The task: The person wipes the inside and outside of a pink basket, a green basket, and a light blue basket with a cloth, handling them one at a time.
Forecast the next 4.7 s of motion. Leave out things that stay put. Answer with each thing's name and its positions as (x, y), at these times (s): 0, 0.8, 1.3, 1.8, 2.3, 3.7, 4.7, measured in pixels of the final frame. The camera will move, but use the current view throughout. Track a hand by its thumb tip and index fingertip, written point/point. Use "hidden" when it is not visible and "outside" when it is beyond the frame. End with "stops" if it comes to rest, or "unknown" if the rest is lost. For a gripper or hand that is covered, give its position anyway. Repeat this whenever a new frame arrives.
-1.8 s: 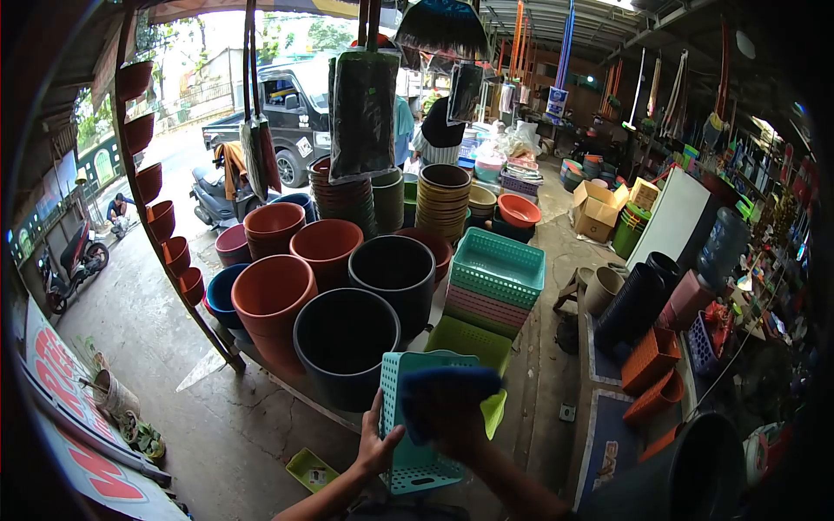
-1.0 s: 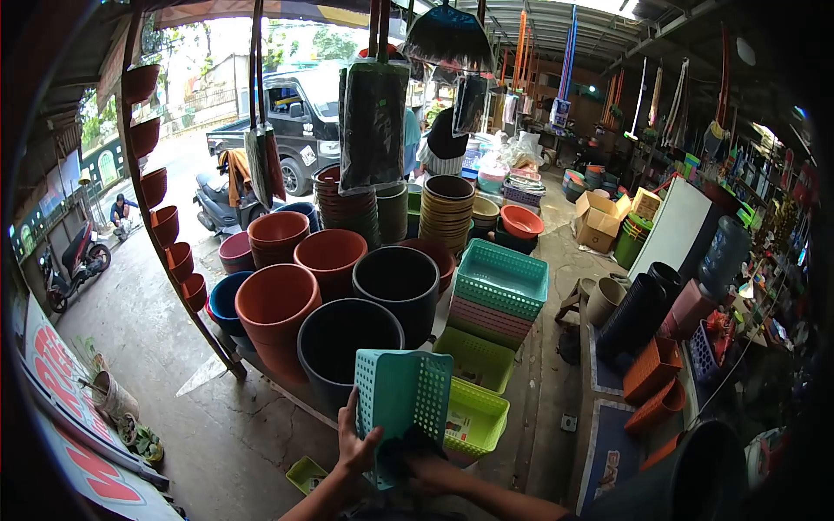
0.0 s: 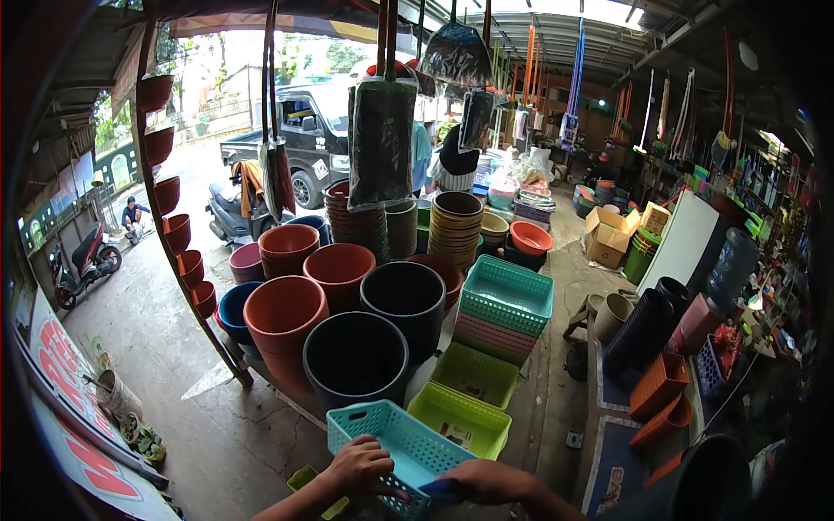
light blue perforated basket: (401, 452) (406, 456) (410, 417) (378, 396) (385, 423) (358, 412) (466, 428)
dark blue cloth: (440, 491) (458, 420) (406, 435) (430, 457) (461, 421) (424, 459) (535, 460)
left hand: (405, 495)/(384, 471) (371, 441)/(360, 461) (368, 418)/(382, 431) (339, 407)/(354, 405) (342, 428)/(363, 423) (300, 402)/(323, 399) (472, 475)/(488, 467)
right hand: (452, 493)/(437, 488) (448, 441)/(451, 423) (386, 476)/(382, 438) (393, 485)/(407, 450) (470, 433)/(452, 427) (419, 479)/(426, 462) (522, 449)/(529, 450)

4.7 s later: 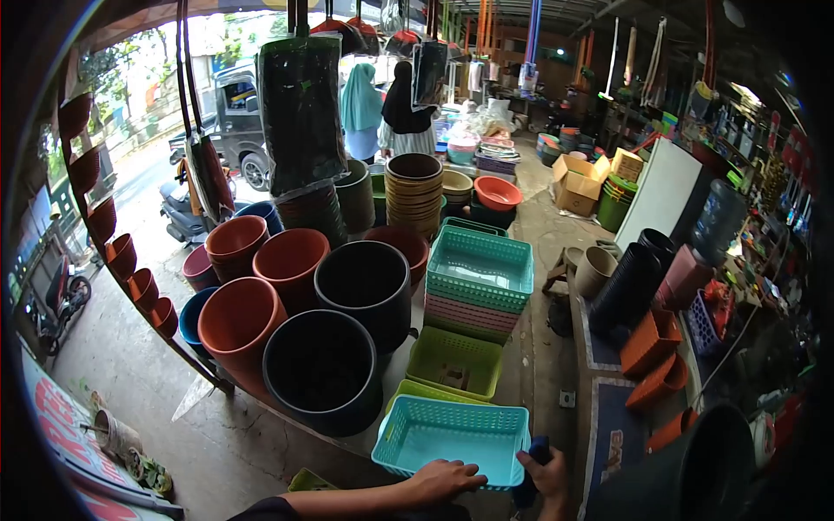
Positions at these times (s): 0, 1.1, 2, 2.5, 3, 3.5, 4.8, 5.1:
light blue perforated basket: (451, 440) (435, 420) (439, 422) (465, 415) stops
lime green perforated basket: (309, 482) (309, 482) (309, 482) (309, 482) (309, 482) (309, 482) (290, 494) (269, 486)
dark blue cloth: (533, 466) (509, 437) (507, 428) (385, 469) (329, 510) (332, 489) (319, 493) (304, 492)
left hand: (465, 490)/(482, 479) (448, 458)/(460, 453) (446, 464)/(448, 452) (365, 473)/(372, 469) (306, 508)/(311, 512) (316, 510)/(316, 514) (291, 509)/(281, 509) (255, 505)/(248, 489)
right hand: (517, 458)/(524, 453) (494, 438)/(498, 436) (497, 428)/(506, 409) (384, 473)/(386, 459) (323, 507)/(327, 505) (335, 493)/(334, 483) (312, 485)/(317, 478) (304, 482)/(302, 476)

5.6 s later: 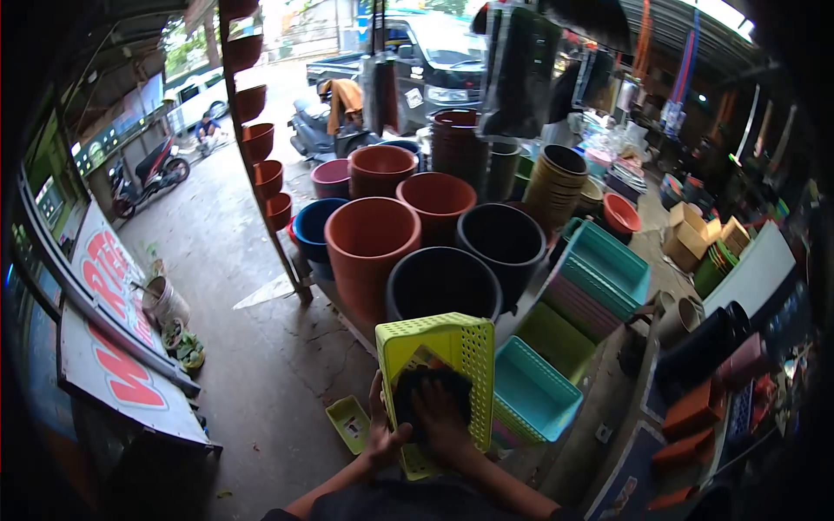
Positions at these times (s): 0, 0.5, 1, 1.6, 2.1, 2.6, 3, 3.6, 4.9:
lime green perforated basket: (437, 384) (524, 429) (515, 422) (504, 414) (517, 436) (515, 433) (489, 409) (519, 434) (509, 466)
dark blue cloth: (433, 393) (528, 411) (495, 435) (479, 462) (510, 420) (542, 386) (500, 451) (531, 483) (569, 434)
left hand: (408, 427)/(380, 376) (494, 476)/(472, 416) unknown
right hand: (418, 428)/(418, 389) (493, 417)/(520, 382) (475, 468)/(479, 430) (465, 481)/(453, 468) (521, 404)/(496, 404) (525, 408)/(521, 378) (490, 473)/(484, 449) (520, 509)/(507, 498) (542, 464)/(558, 428)

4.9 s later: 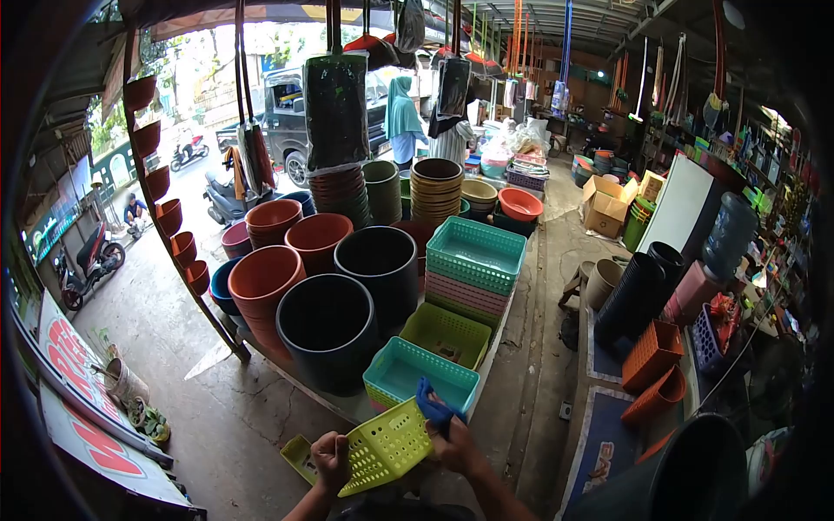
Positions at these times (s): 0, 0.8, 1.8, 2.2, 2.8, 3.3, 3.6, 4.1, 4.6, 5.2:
lime green perforated basket: (386, 447) (378, 422) (367, 434) (381, 441) (344, 396) (410, 391) (415, 388) (418, 380) stops
dark blue cloth: (437, 408) (384, 440) (419, 427) (406, 363) (413, 432) (485, 421) (480, 428) (473, 427) (479, 410) (470, 417)
left hand: (343, 438)/(337, 456) (345, 413)/(362, 422) (306, 419)/(334, 417) (326, 420)/(349, 422) (291, 385)/(318, 381) (408, 438)/(406, 426) (412, 430)/(419, 425) (415, 418)/(416, 413) (426, 402)/(424, 395) (424, 415)/(420, 404)
right hand: (417, 441)/(420, 403) (365, 478)/(350, 447) (418, 417)/(402, 419) (402, 385)/(401, 363) (404, 458)/(406, 431) (487, 395)/(491, 381) (464, 410)/(483, 393) (469, 404)/(484, 392) (475, 385)/(485, 380) (467, 396)/(480, 385)

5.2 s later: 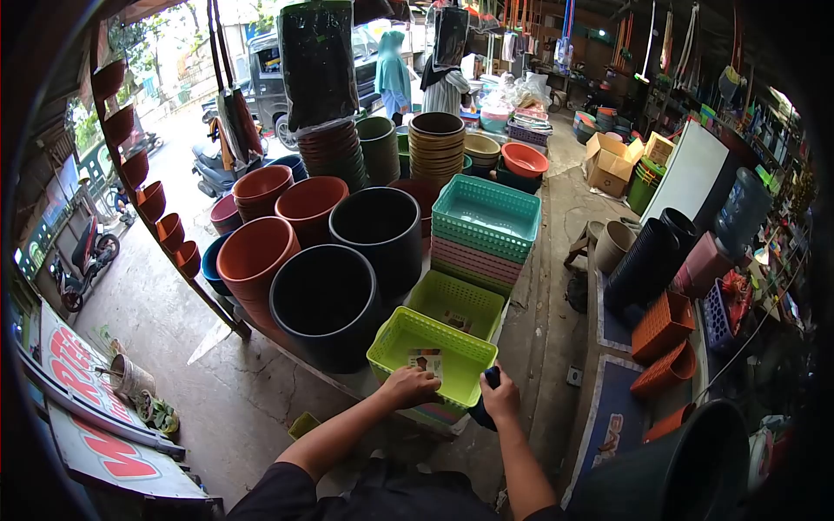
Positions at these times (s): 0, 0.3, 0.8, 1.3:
dark blue cloth: (486, 400) (478, 401) (361, 450) (321, 440)
left hand: (436, 400)/(432, 388) (423, 411)/(421, 397) (316, 471)/(315, 469) (296, 484)/(297, 485)
right hand: (483, 378)/(496, 364) (464, 396)/(484, 382) (369, 442)/(368, 435) (313, 428)/(322, 429)

